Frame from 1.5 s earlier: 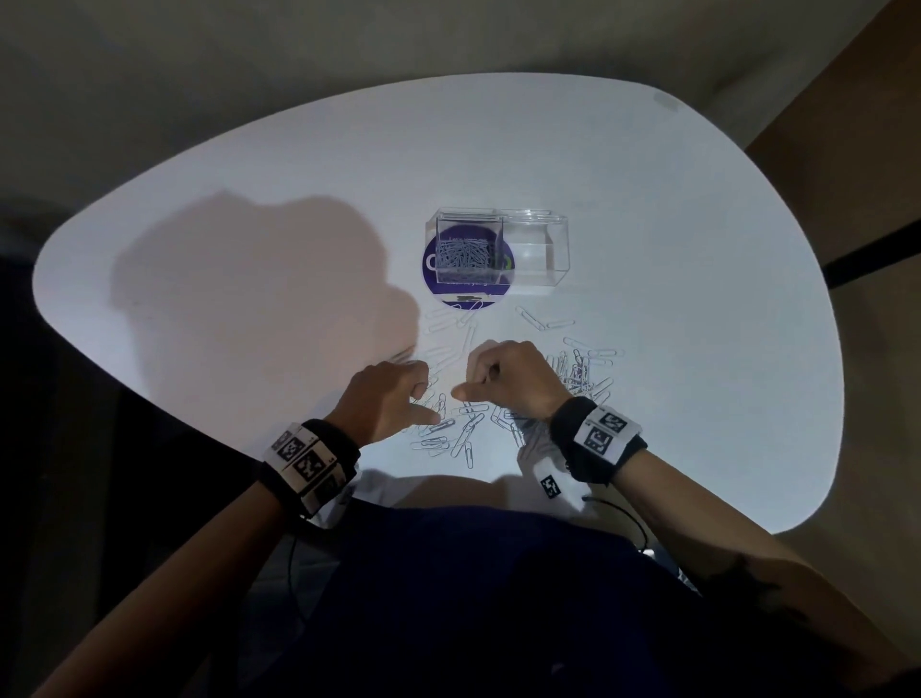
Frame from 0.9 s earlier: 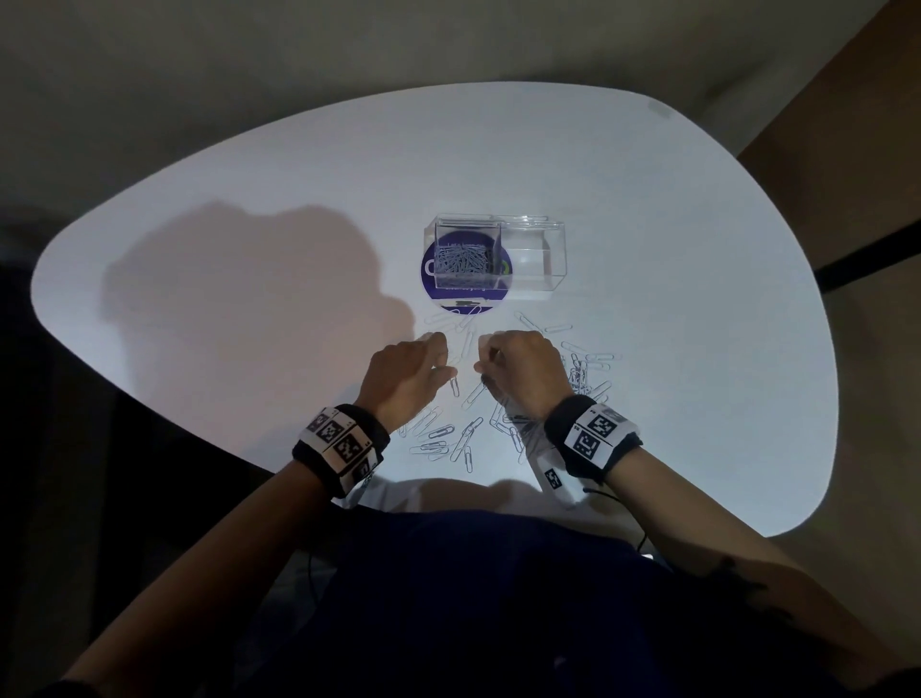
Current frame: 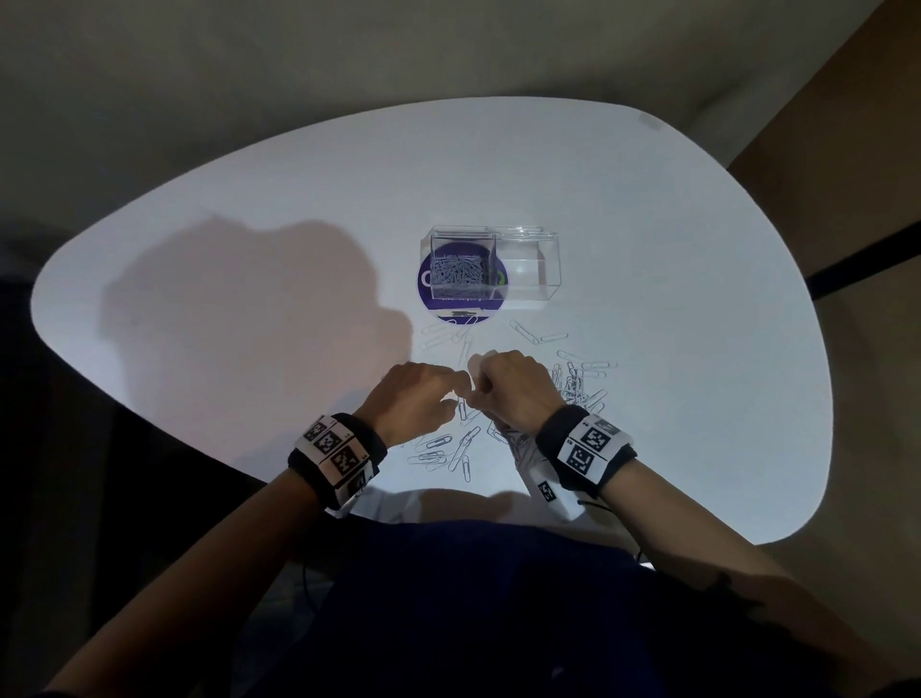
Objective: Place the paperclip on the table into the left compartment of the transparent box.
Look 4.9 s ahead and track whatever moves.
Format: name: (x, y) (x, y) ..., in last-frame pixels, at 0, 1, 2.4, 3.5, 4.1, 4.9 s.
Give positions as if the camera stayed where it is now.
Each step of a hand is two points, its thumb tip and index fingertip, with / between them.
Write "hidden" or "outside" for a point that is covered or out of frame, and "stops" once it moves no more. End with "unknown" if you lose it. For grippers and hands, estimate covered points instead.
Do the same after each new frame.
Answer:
blue paperclip: (462, 407) (433, 256) hidden hidden hidden hidden
small bunch of blue paperclips: hidden hidden hidden (491, 420) (468, 459) (493, 418)
left hand: (451, 400)/(466, 391) (438, 262)/(422, 285) (447, 441)/(438, 431) (412, 388)/(410, 384) (426, 412)/(416, 399) (413, 412)/(411, 423)
right hand: (465, 395)/(486, 393) (447, 238)/(445, 249) (480, 438)/(476, 427) (505, 410)/(492, 414) (471, 477)/(462, 470) (499, 420)/(492, 434)

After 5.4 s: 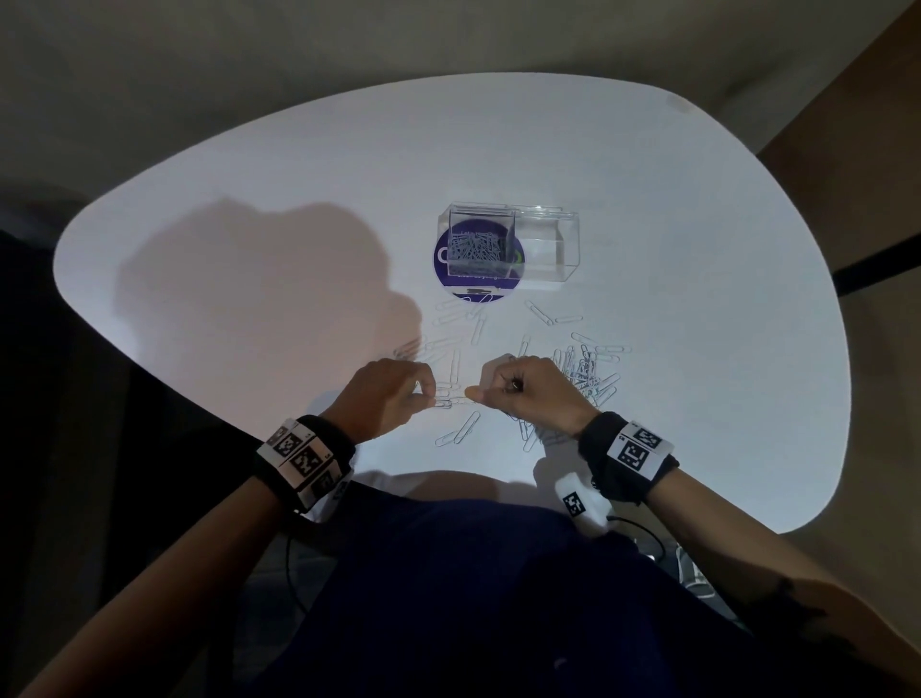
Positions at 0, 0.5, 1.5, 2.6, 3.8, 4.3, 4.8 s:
small bunch of blue paperclips: (512, 384) (530, 369) hidden (562, 326) (519, 398) (541, 378) (585, 380)
left hand: (433, 399)/(428, 397) (442, 416)/(440, 401) (441, 400)/(434, 397) (509, 402)/(505, 391) (505, 395)/(503, 390) (495, 403)/(495, 397) (493, 415)/(488, 408)
right hand: (476, 395)/(512, 407) (505, 370)/(511, 385) (518, 361)/(520, 361) (540, 336)/(548, 348) (532, 431)/(523, 425) (544, 391)/(556, 395) (572, 366)/(575, 381)

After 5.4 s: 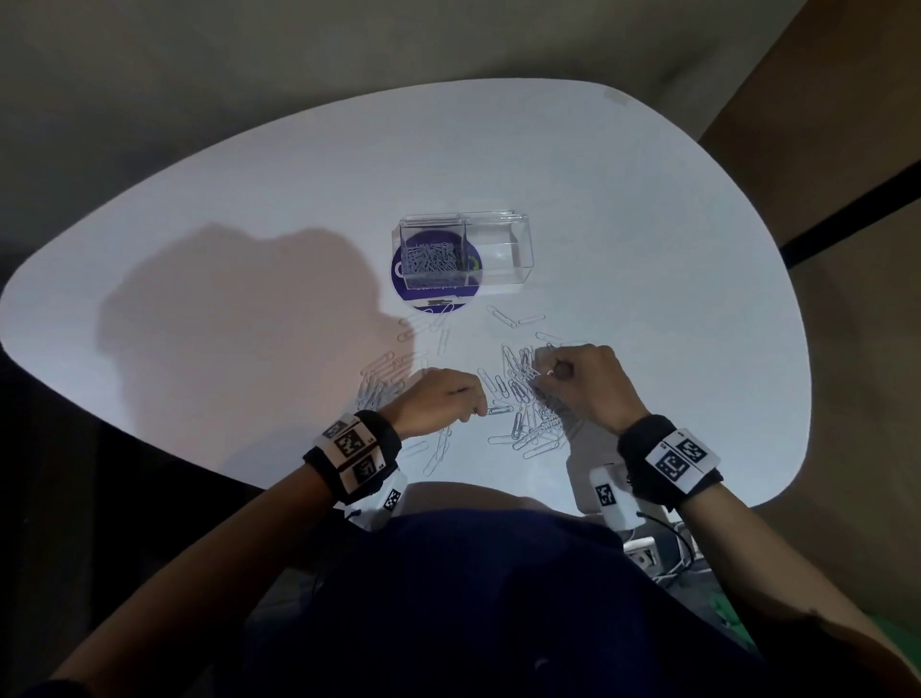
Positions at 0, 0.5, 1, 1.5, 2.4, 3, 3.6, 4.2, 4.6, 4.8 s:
small bunch of blue paperclips: (555, 371) (510, 410) (541, 397) (550, 394) (502, 413) (537, 376) (559, 392) (525, 394) (514, 392) (524, 377)
blue paperclip: (499, 410) (499, 410) (502, 408) (476, 405) hidden hidden hidden hidden hidden hidden
left hand: (473, 398)/(480, 414) (466, 403)/(484, 404) (496, 408)/(489, 396) (465, 402)/(469, 408) (470, 427)/(470, 422) (451, 386)/(447, 388) (487, 364)/(472, 382) (503, 384)/(499, 372) (479, 384)/(482, 388) (469, 369)/(471, 375)
right hand: (542, 384)/(551, 386) (523, 427)/(510, 422) (533, 415)/(533, 414) (542, 410)/(533, 405) (497, 429)/(502, 423) (548, 388)/(533, 369) (528, 414)/(536, 412) (511, 402)/(528, 401) (507, 406)/(521, 404) (513, 389)/(523, 396)

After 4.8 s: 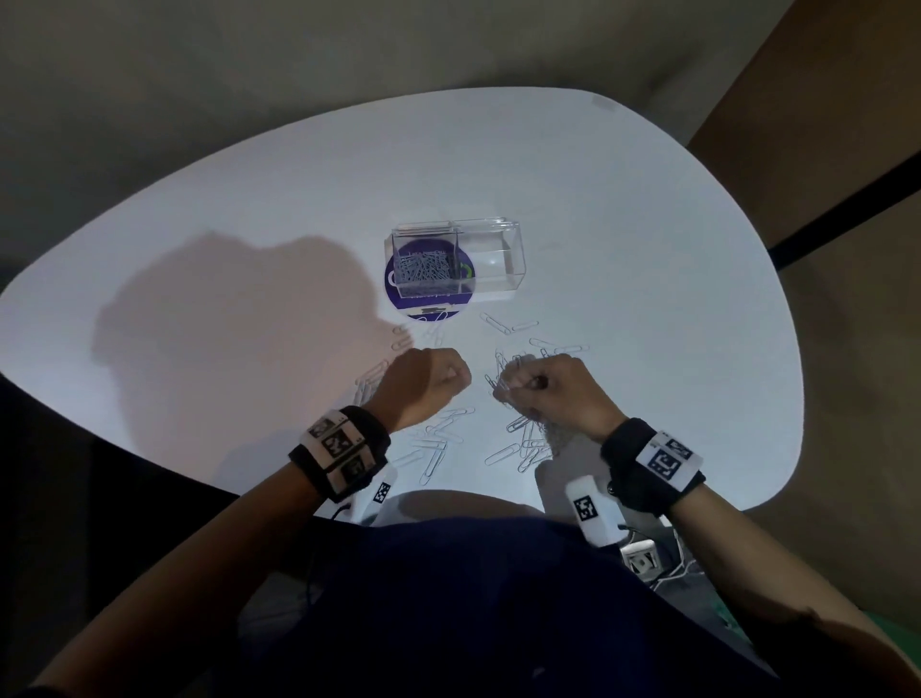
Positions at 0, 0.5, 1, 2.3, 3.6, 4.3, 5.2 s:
small bunch of blue paperclips: (518, 384) (498, 286) (439, 229) hidden hidden hidden hidden
left hand: (463, 377)/(465, 383) (422, 269)/(417, 281) (409, 241)/(426, 244) (499, 368)/(504, 368) (478, 360)/(486, 373) (469, 361)/(484, 352) (496, 371)/(502, 363)
right hand: (508, 397)/(518, 403) (493, 297)/(498, 312) (431, 231)/(448, 240) (572, 374)/(558, 367) (551, 391)/(569, 384) (577, 373)/(566, 374) (565, 382)/(560, 364)

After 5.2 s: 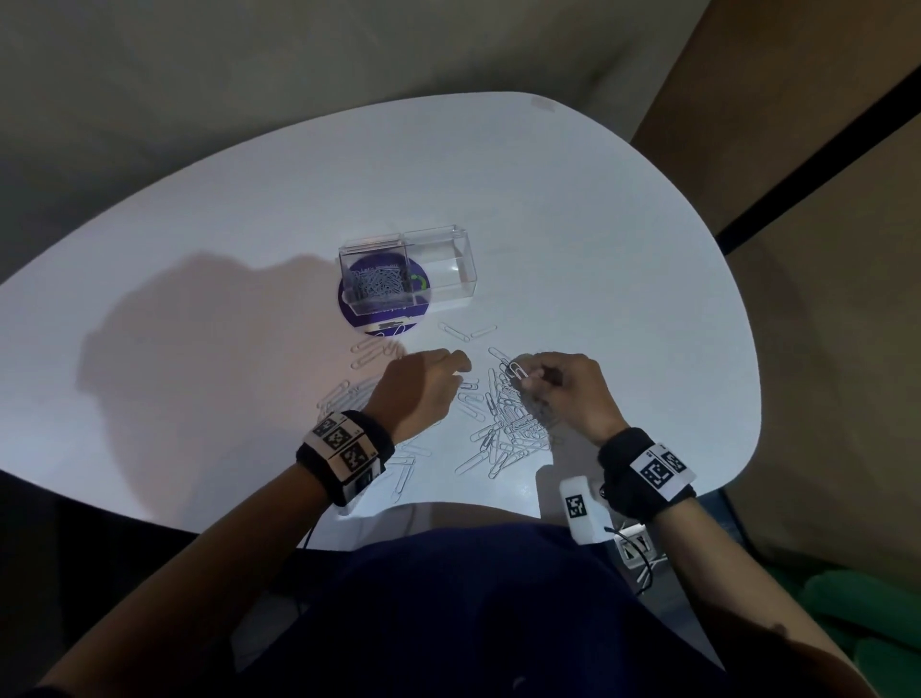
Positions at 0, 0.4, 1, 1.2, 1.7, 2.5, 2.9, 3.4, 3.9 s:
small bunch of blue paperclips: (518, 371) (546, 373) (513, 389) (531, 376) (508, 420) (496, 398) (515, 396) (505, 398) (514, 383)
left hand: (456, 380)/(462, 372) (439, 371)/(443, 375) (447, 372)/(449, 377) (434, 365)/(439, 353) (450, 372)/(448, 377) (446, 372)/(453, 382) (446, 372)/(453, 380) (461, 365)/(470, 377) (465, 355)/(471, 369)
right hand: (526, 384)/(520, 367) (551, 382)/(528, 371) (504, 401)/(507, 406) (515, 388)/(504, 377) (492, 434)/(490, 431) (487, 404)/(490, 405) (494, 406)/(495, 402) (493, 417)/(491, 403) (491, 391)/(487, 388)

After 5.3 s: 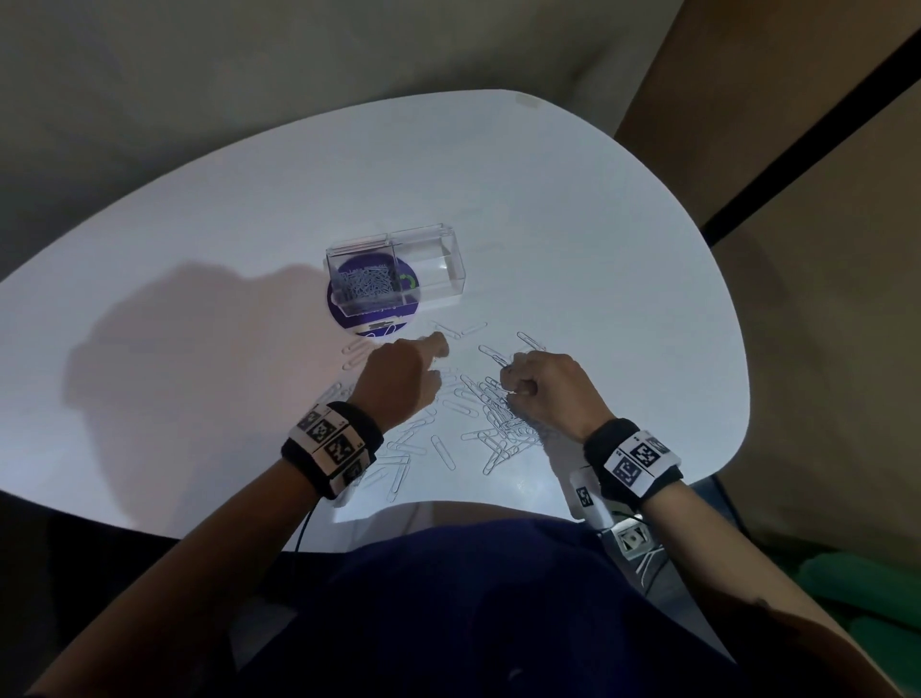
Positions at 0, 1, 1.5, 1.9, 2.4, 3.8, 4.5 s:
small bunch of blue paperclips: (521, 387) (541, 388) (546, 381) (510, 356) (510, 356) (543, 364) (454, 264)
left hand: (433, 372)/(439, 355) (492, 376)/(492, 368) (470, 388)/(464, 378) (460, 395)/(454, 394) (458, 385)/(473, 383) (500, 358)/(485, 351) (469, 369)/(465, 365)
right hand: (523, 404)/(525, 400) (536, 406)/(538, 402) (536, 392)/(539, 396) (508, 368)/(514, 371) (509, 363)/(513, 367) (510, 372)/(529, 384) (476, 277)/(461, 277)

